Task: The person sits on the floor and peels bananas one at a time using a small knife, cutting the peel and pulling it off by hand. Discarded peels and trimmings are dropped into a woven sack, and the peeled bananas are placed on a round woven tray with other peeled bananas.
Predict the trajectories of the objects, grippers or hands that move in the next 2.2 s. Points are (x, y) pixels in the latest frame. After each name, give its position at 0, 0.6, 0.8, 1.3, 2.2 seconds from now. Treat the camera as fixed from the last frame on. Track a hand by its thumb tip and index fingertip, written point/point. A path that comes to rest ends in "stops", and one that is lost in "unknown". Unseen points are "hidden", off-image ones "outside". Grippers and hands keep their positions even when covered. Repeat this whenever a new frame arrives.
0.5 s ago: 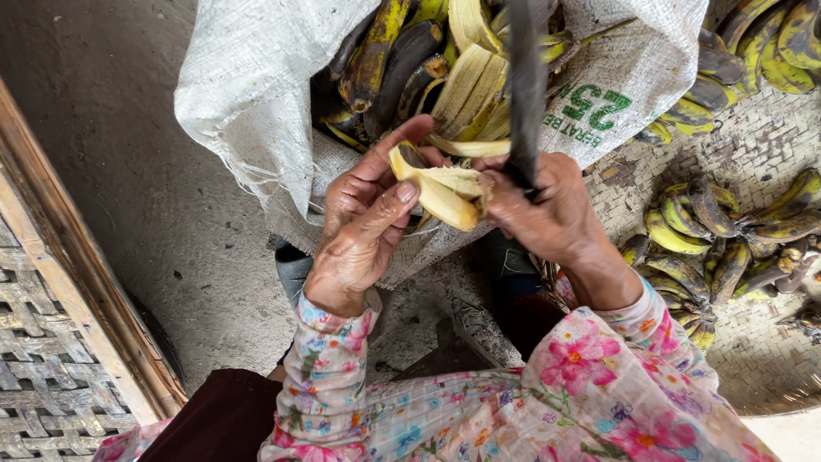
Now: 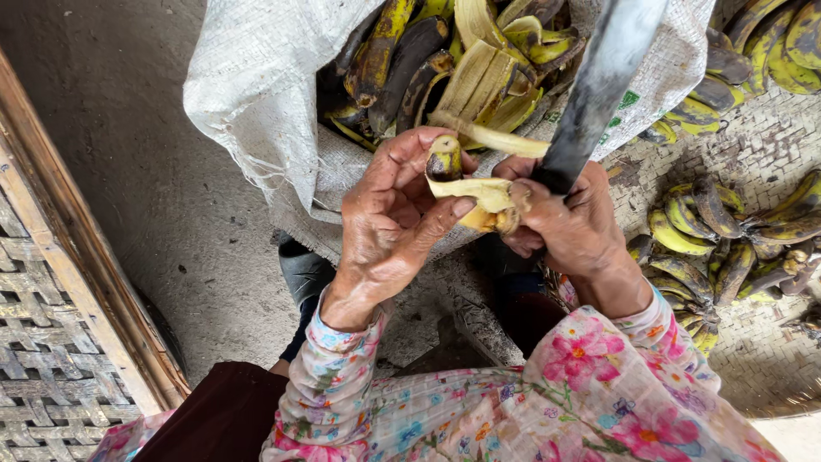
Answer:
small knife with dark handle: (590, 103) (547, 123) (433, 151) (434, 116) (417, 194)
small ripe banana: (462, 190) (421, 146) (415, 150) (413, 166) (367, 156)
wide banana peel: hidden hidden hidden (434, 130) (432, 54)
left hand: (467, 205)/(443, 137) (404, 150)/(381, 117) (401, 151)/(377, 126) (419, 169)/(396, 109) (306, 133)/(335, 120)
right hand: (519, 188)/(503, 187) (541, 173)/(522, 99) (488, 216)/(508, 124) (496, 185)/(485, 137) (485, 237)/(469, 200)

